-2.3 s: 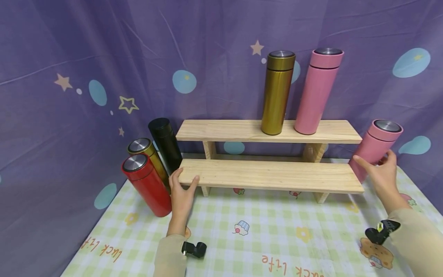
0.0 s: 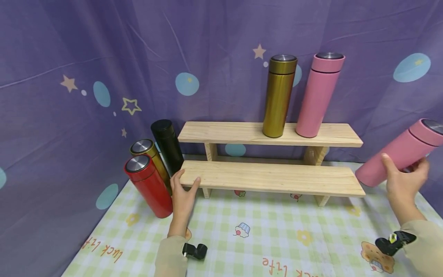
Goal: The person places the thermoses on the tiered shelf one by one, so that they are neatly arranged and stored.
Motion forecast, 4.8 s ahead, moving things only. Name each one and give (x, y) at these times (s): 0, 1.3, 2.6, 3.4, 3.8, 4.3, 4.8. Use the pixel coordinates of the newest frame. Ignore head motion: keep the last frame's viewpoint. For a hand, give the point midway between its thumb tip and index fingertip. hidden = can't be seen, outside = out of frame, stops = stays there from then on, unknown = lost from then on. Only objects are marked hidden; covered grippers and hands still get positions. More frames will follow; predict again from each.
pink thermos: (401, 152) (405, 148) (354, 136) (311, 132) (292, 127) (273, 122) (259, 112)
right hand: (394, 152) (397, 149) (343, 138) (301, 132) (284, 127) (265, 121) (251, 111)

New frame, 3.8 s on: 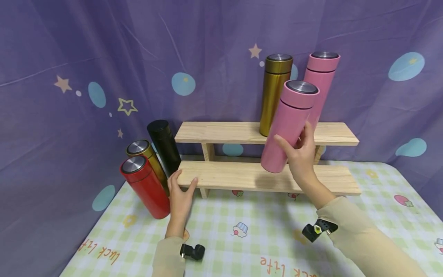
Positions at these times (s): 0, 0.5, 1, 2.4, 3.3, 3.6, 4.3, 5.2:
pink thermos: (289, 126) (269, 122) (255, 112) (232, 95) (224, 94) stops
right hand: (280, 126) (261, 120) (248, 111) (225, 92) (218, 93) (219, 93) (217, 93) (228, 104)

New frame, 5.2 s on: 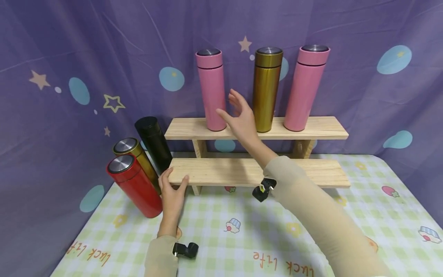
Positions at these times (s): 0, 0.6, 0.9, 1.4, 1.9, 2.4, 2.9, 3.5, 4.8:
right hand: (219, 99) (243, 125) (260, 143) (285, 158) (323, 165) (338, 163) (339, 164) (336, 171) (328, 176)

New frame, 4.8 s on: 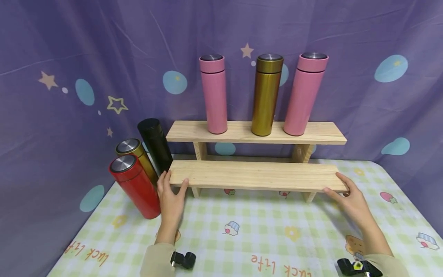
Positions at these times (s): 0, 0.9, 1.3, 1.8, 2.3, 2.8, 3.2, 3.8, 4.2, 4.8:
left hand: (173, 175) (165, 198) (140, 209) (124, 206) (126, 198) (132, 195) (135, 192) stops

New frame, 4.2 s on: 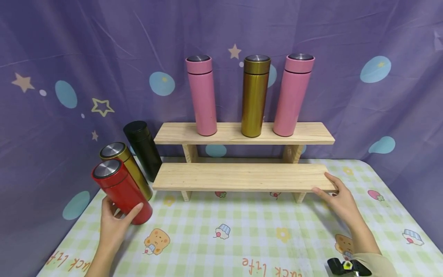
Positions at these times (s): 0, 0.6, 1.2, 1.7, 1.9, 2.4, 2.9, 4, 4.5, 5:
red thermos: (123, 192) (123, 193) (123, 192) (133, 184) (139, 179) (153, 174) (173, 163) (219, 152) (246, 152) (271, 151)
left hand: (124, 197) (125, 199) (126, 198) (136, 191) (142, 188) (154, 182) (173, 172) (218, 160) (241, 160) (264, 158)

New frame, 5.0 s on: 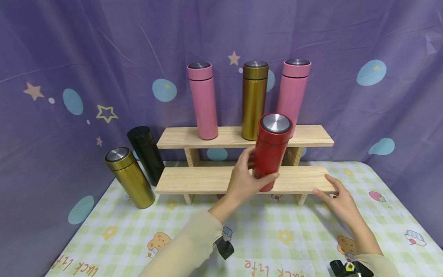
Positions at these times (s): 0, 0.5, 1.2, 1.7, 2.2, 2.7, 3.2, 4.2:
red thermos: (271, 153) (286, 151) (295, 145) stops
left hand: (264, 160) (277, 157) (287, 151) (289, 151) (288, 152) (287, 150) (287, 151) (278, 155)

